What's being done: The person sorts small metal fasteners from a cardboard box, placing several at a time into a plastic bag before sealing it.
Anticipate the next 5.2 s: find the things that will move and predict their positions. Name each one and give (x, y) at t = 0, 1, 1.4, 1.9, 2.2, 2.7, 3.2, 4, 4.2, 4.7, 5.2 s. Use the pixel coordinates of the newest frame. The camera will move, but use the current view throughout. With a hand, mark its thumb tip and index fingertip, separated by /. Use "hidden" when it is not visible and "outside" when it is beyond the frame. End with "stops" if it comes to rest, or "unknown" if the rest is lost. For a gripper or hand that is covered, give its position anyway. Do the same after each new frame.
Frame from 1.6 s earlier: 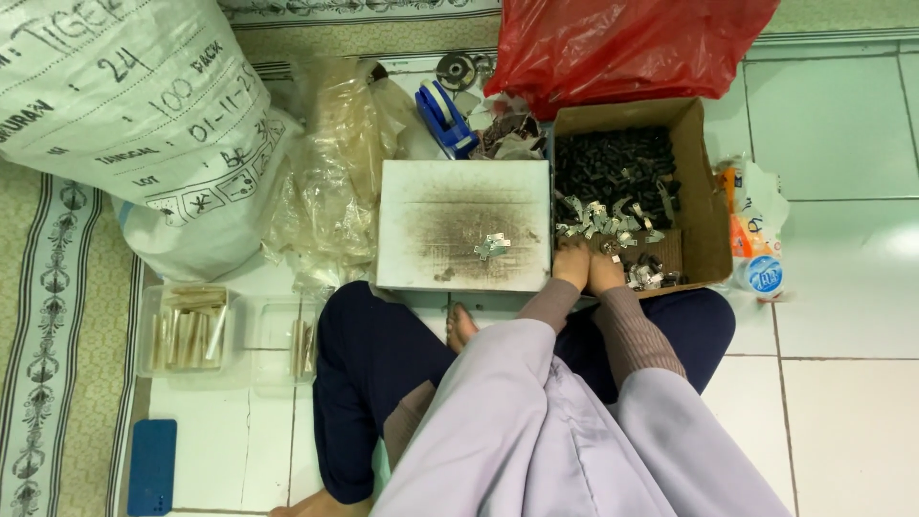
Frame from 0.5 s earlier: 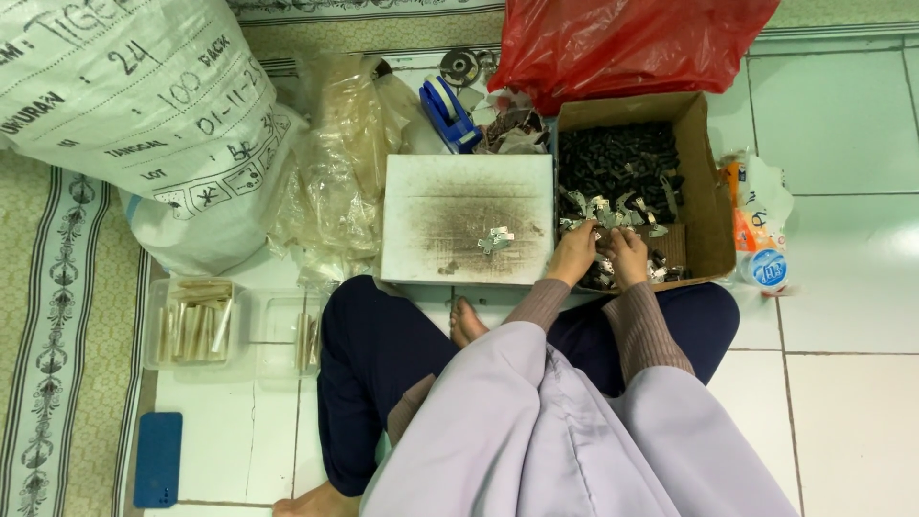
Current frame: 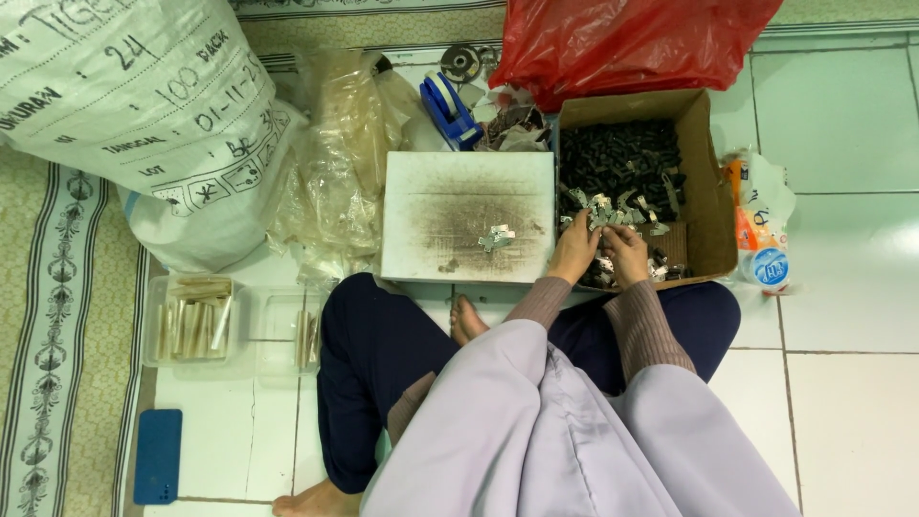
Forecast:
small silver metal fastener: hidden hidden hidden hidden (611, 230) (602, 222) (545, 223) hidden hidden hidden hidden
left hand: (600, 231)/(592, 212) (593, 221)/(585, 211) (604, 234)/(603, 221) (577, 247)/(582, 254) (605, 229)/(602, 227) (599, 217)/(599, 215) (543, 226)/(540, 220) (555, 228)/(556, 211) (599, 249)/(610, 228) (579, 256)/(581, 258) (598, 240)/(596, 237)
right hand: (602, 226)/(606, 222) (609, 224)/(614, 219) (611, 225)/(614, 227) (620, 223)/(623, 228) (625, 219)/(626, 223) (605, 224)/(613, 211) (548, 225)/(550, 217) (585, 203)/(593, 193) (599, 246)/(607, 223) (595, 255)/(596, 241) (603, 226)/(608, 225)

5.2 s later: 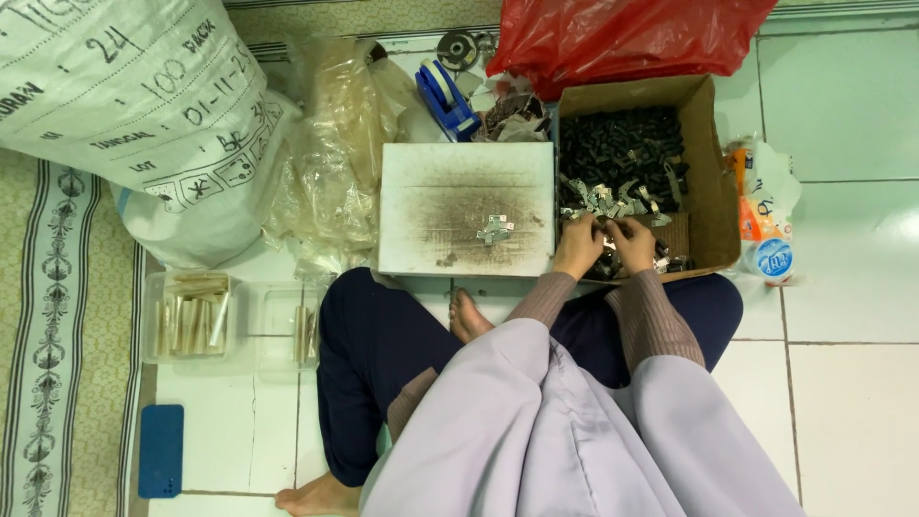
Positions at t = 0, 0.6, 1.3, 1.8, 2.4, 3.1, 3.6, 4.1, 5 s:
small silver metal fastener: (603, 224) (602, 222) (590, 209) (492, 219) hidden hidden hidden hidden hidden
left hand: (601, 235)/(599, 231) (605, 230)/(605, 226) (589, 218)/(588, 207) (489, 227)/(487, 221) (586, 228)/(594, 216) (586, 247)/(590, 248) (589, 247)/(593, 248) (593, 249)/(596, 248) (587, 241)/(590, 243)
right hand: (606, 220)/(611, 218) (603, 226)/(608, 216) (592, 212)/(597, 203) (499, 222)/(494, 216) (600, 212)/(610, 199) (598, 227)/(608, 215) (599, 230)/(609, 217) (601, 235)/(611, 222) (602, 237)/(612, 225)

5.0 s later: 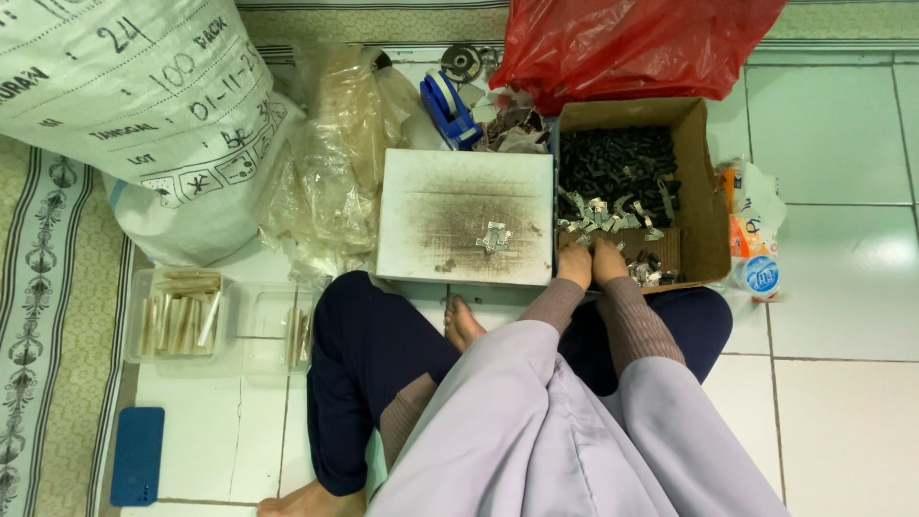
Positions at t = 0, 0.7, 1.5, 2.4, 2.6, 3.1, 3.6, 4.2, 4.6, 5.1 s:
small silver metal fastener: hidden (600, 228) (602, 218) (557, 223) (514, 232) (492, 229) hidden hidden hidden hidden
left hand: (575, 254)/(577, 257) (594, 225)/(591, 219) (601, 224)/(595, 216) (550, 231)/(557, 220) (508, 233)/(507, 226) (482, 234)/(481, 230) (560, 230)/(563, 217) (574, 256)/(570, 248) (576, 251)/(574, 245) (579, 245)/(581, 236)
right hand: (589, 251)/(599, 240) (603, 236)/(615, 225) (617, 210)/(621, 209) (557, 227)/(561, 217) (519, 234)/(521, 229) (494, 241)/(501, 228) (577, 209)/(585, 200) (581, 248)/(580, 230) (584, 243)/(582, 230) (592, 234)/(595, 225)

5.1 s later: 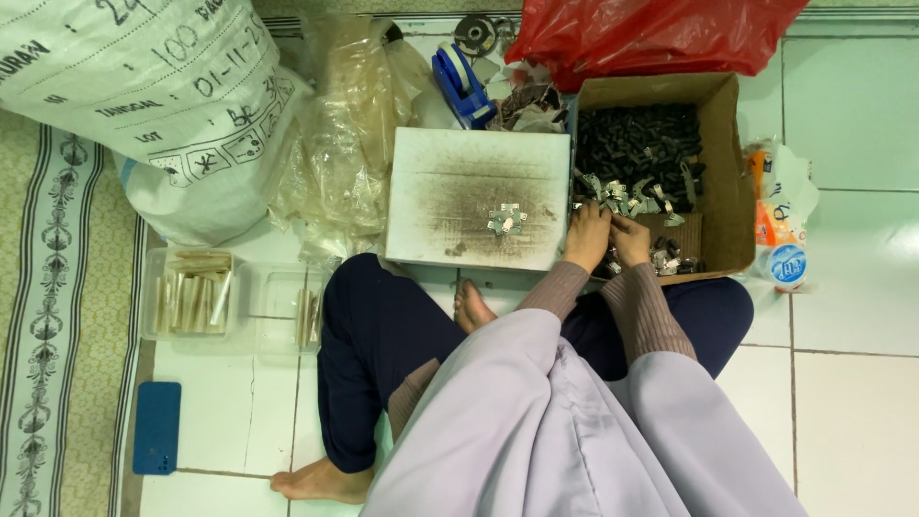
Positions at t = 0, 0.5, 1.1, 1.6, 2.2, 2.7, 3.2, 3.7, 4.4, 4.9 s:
small silver metal fastener: hidden hidden hidden (615, 214) (612, 211) (553, 203) (501, 217) hidden hidden hidden
left hand: (594, 232)/(596, 223) (596, 227)/(600, 216) (615, 225)/(608, 215) (618, 219)/(609, 215) (612, 215)/(610, 204) (551, 202)/(548, 196) (491, 227)/(481, 224) (605, 232)/(618, 215) (588, 253)/(588, 257) (590, 245)/(596, 246)
right hand: (608, 221)/(611, 212) (607, 221)/(611, 213) (610, 222)/(614, 217) (623, 217)/(617, 215) (620, 219)/(628, 212) (557, 205)/(559, 199) (503, 225)/(505, 209) (621, 219)/(622, 193) (594, 261)/(599, 243) (597, 246)/(598, 237)

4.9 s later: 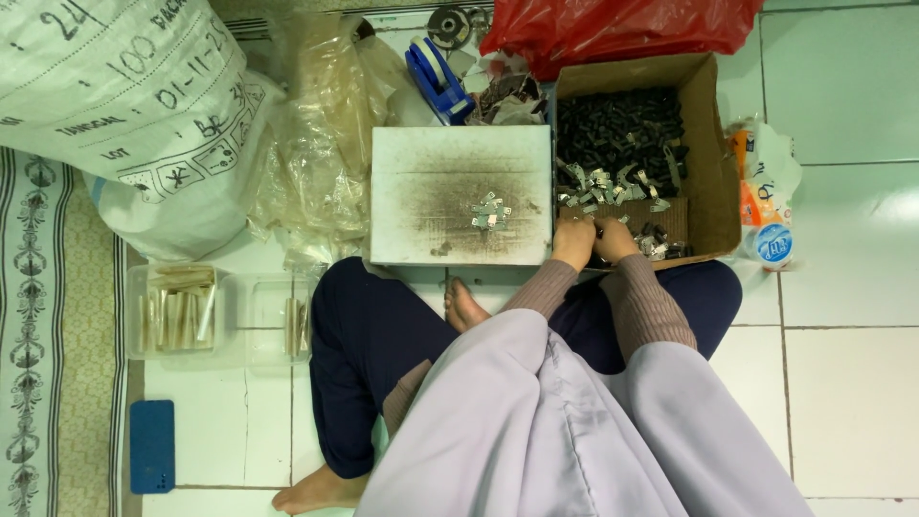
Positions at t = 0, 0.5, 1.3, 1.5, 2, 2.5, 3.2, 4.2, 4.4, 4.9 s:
small silver metal fastener: hidden hidden hidden hidden (603, 209) (602, 203) (486, 204) hidden hidden hidden
left hand: (579, 233)/(585, 234) (585, 226)/(586, 225) (588, 217)/(588, 218) (588, 217)/(589, 217) (592, 219)/(592, 217) (606, 210)/(601, 213) (474, 198)/(466, 196) (589, 219)/(589, 208) (591, 225)/(592, 219) (582, 227)/(585, 225)
right hand: (585, 234)/(587, 225) (592, 224)/(594, 216) (601, 220)/(603, 209) (602, 220)/(601, 209) (609, 212)/(607, 204) (604, 208)/(610, 200) (497, 207)/(494, 196) (583, 227)/(581, 206) (580, 239)/(580, 219) (593, 228)/(592, 220)

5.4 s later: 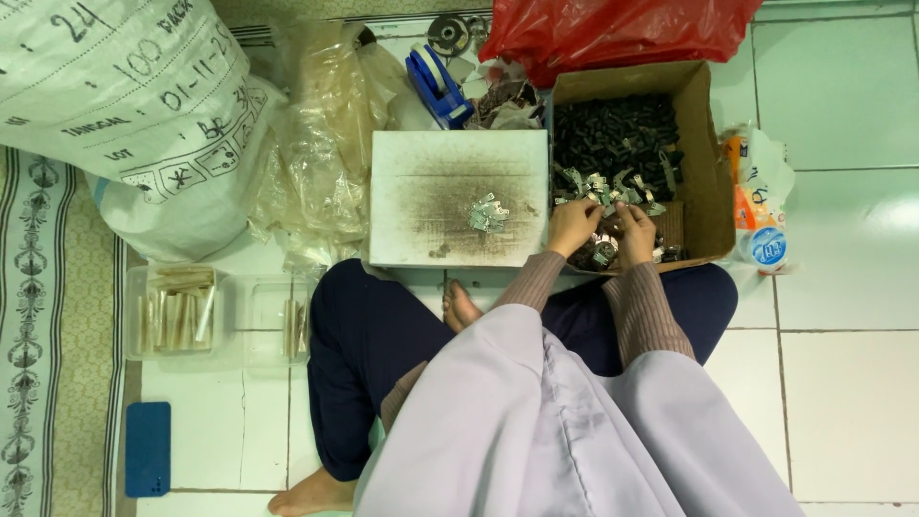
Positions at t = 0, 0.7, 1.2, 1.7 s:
small silver metal fastener: (607, 210) (597, 200) (600, 203) (584, 186)
left hand: (606, 210)/(602, 210) (583, 198)/(582, 204) (601, 209)/(593, 210) (581, 189)/(581, 184)

